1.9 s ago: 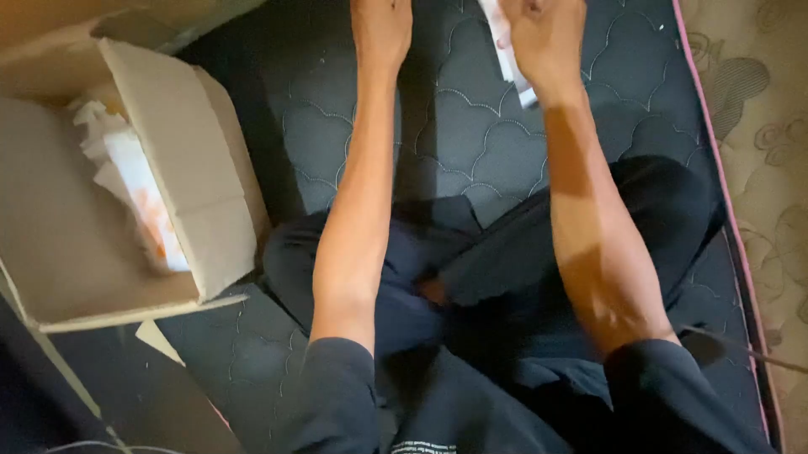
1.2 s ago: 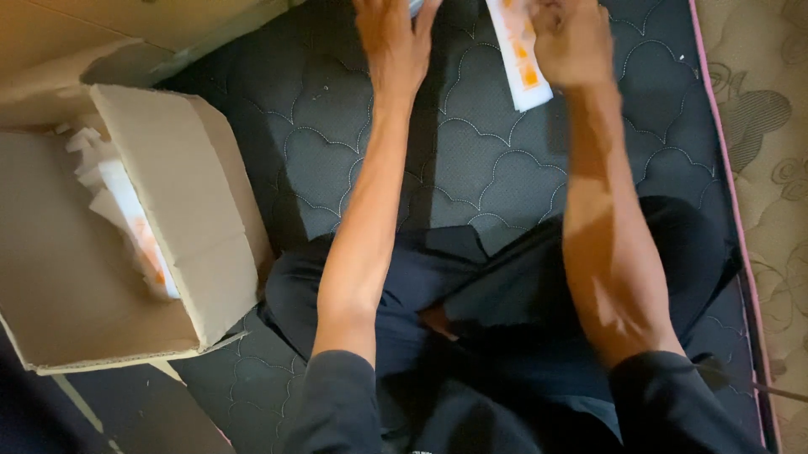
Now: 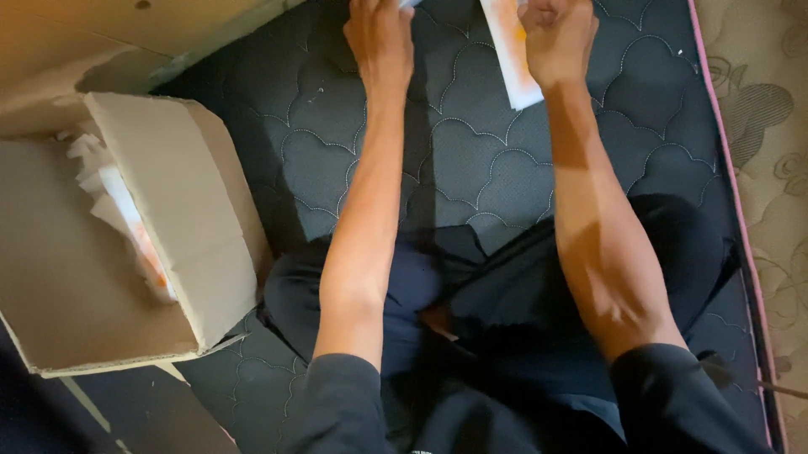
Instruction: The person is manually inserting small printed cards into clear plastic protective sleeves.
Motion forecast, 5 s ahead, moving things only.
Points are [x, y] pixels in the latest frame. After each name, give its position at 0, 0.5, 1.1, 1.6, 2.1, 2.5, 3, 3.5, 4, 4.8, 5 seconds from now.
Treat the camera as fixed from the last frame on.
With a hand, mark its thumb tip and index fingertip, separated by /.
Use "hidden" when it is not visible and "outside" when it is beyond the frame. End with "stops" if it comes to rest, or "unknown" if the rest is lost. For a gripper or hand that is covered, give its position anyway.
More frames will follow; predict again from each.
clear plastic sleeve with orange print: hidden hidden hidden hidden hidden hidden [330, 161] [447, 141] [443, 144] [439, 128] [460, 125]
left hand: [408, 7]/outside [412, 15]/outside [442, 18]/outside unknown
right hand: [544, 7]/[534, 21] [501, 26]/outside [498, 51]/[521, 17] [322, 98]/[382, 144] [201, 260]/[211, 264] [194, 246]/[173, 234] [402, 105]/[392, 109] [467, 85]/[472, 89] [471, 94]/[474, 102] [468, 105]/[467, 103] [492, 89]/[480, 110]

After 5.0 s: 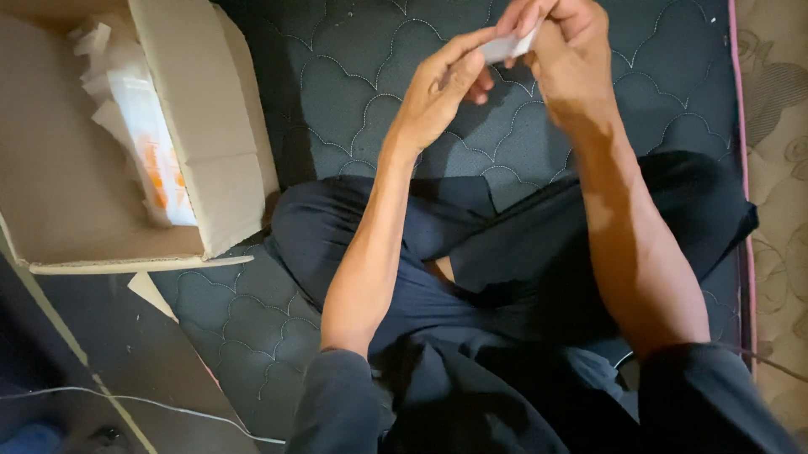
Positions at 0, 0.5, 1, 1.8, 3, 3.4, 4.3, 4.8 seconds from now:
clear plastic sleeve with orange print: [490, 53] [470, 54] [487, 58] [465, 48] [470, 84] [465, 81] [463, 75] [458, 74]
left hand: [483, 63]/[499, 35] [471, 48]/[473, 51] [478, 59]/[490, 75] [466, 56]/[471, 54] [466, 70]/[474, 74] [458, 68]/[469, 69] [466, 75]/[467, 68] [467, 68]/[474, 66]
right hand: [527, 16]/[513, 36] [495, 34]/[503, 18] [515, 5]/[524, 13] [484, 45]/[477, 42] [512, 67]/[500, 60] [522, 61]/[511, 54] [532, 44]/[528, 40] [524, 49]/[519, 41]

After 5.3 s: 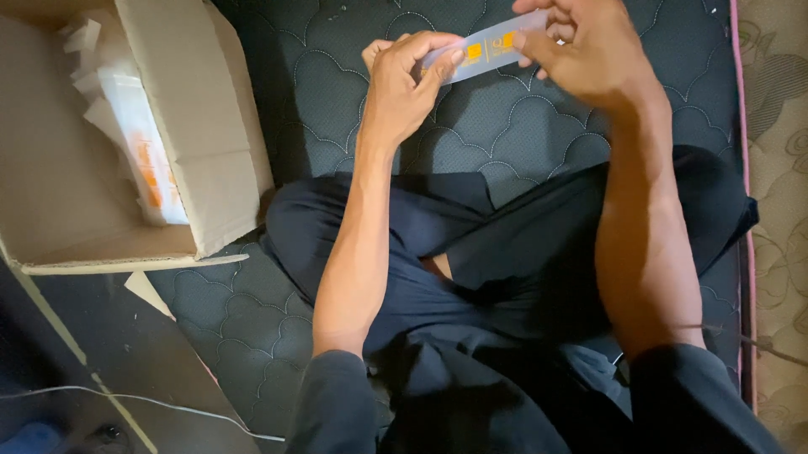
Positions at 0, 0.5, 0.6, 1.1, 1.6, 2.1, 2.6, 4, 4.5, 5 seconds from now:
clear plastic sleeve with orange print: [454, 62] [452, 61] [450, 62] [451, 64] [462, 67] [469, 56] [472, 47] [490, 19] [481, 25] [434, 49]
left hand: [459, 55]/[468, 52] [469, 60]/[469, 52] [474, 65]/[469, 52] [468, 57]/[465, 67] [468, 52]/[467, 73] [470, 55]/[471, 61] [471, 45]/[478, 73] [469, 54]/[481, 69] [457, 50]/[470, 47] [414, 22]/[441, 24]
right hand: [519, 37]/[518, 22] [521, 36]/[519, 26] [517, 40]/[512, 28] [512, 30]/[513, 38] [508, 31]/[500, 42] [505, 27]/[503, 36] [501, 14]/[498, 15] [492, 11]/[492, 22] [475, 33]/[474, 41] [443, 94]/[445, 104]

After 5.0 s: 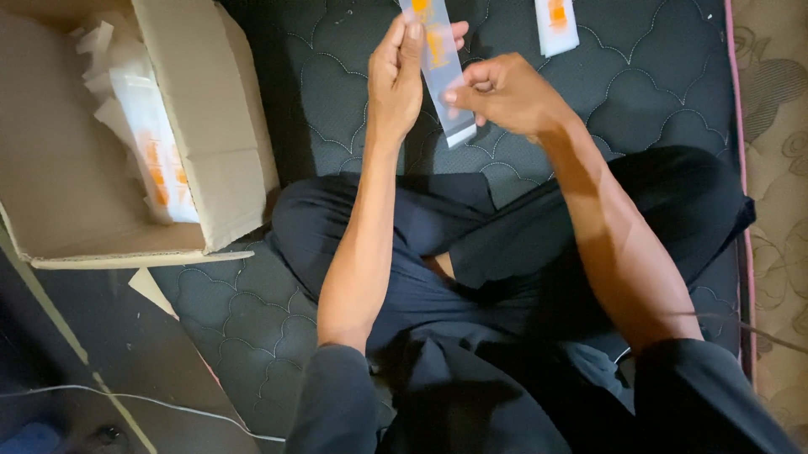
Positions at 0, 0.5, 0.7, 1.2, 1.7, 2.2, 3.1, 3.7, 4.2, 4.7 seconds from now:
clear plastic sleeve with orange print: [436, 53] [447, 49] [450, 52] [454, 55] [466, 62] [449, 52] [465, 101] [436, 80] [420, 61] [470, 18]
left hand: [417, 27]/[443, 29] [436, 31]/[459, 22] [440, 34]/[454, 19] [445, 37]/[456, 32] [458, 43]/[468, 47] [443, 32]/[440, 61] [427, 27]/[455, 39] [386, 22]/[419, 12] [409, 21]/[435, 23] [409, 32]/outside
right hand: [445, 97]/[447, 106] [454, 62]/[454, 67] [459, 58]/[459, 70] [467, 44]/[468, 52] [475, 36]/[476, 47] [462, 54]/[462, 64] [450, 60]/[453, 76] [447, 68]/[446, 77] [446, 75]/[451, 86] [526, 5]/[533, 2]

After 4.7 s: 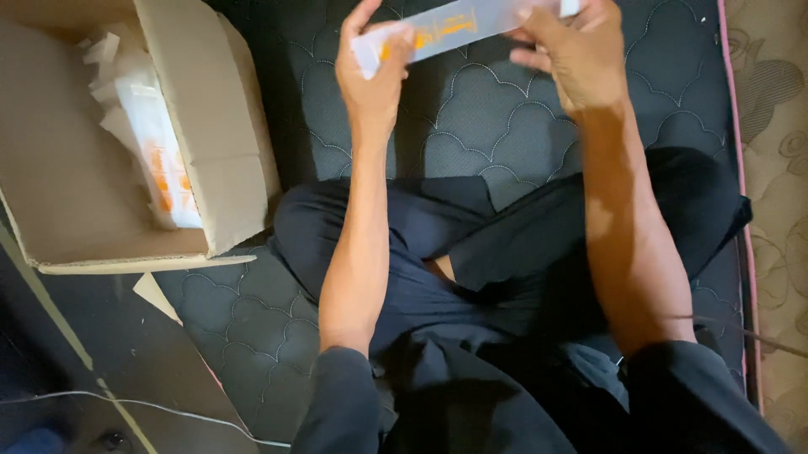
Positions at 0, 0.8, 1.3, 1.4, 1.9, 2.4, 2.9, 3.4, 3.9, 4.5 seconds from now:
clear plastic sleeve with orange print: [465, 23] [483, 34] [450, 65] [448, 69] [444, 69] [427, 64] outside outside outside [542, 0]
left hand: [405, 38]/[381, 3] [465, 55]/[466, 38] [417, 30]/[427, 33] [407, 29]/[419, 34] [392, 23]/[408, 31] [366, 22]/[382, 40] outside outside outside outside
right hand: [519, 9]/[526, 6] [482, 28]/[481, 35] [453, 68]/[455, 68] [454, 71]/[452, 69] [456, 80]/[458, 77] [458, 77]/[460, 76] outside/[534, 15] outside/[561, 13] outside/[559, 10] [524, 39]/[549, 8]

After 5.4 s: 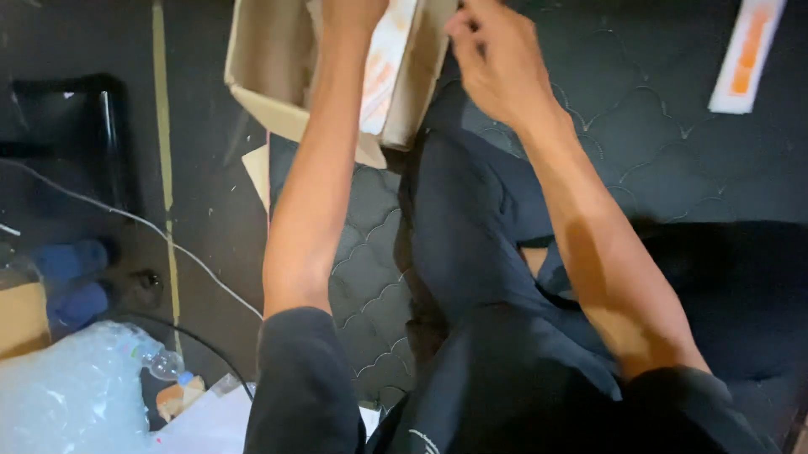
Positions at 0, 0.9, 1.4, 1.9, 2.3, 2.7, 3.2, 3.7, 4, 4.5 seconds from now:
clear plastic sleeve with orange print: hidden [352, 47] [591, 76] [585, 110] [585, 115] [610, 96] [601, 96] [632, 108] [641, 104] [642, 105]
right hand: [464, 25]/[455, 27] [425, 51]/[410, 19] [600, 96]/[597, 90] [600, 143]/[598, 152] [588, 147]/[597, 150] [613, 134]/[616, 128] [612, 135]/[613, 118] [643, 105]/[627, 107] [650, 98]/[638, 104] [657, 95]/[640, 103]

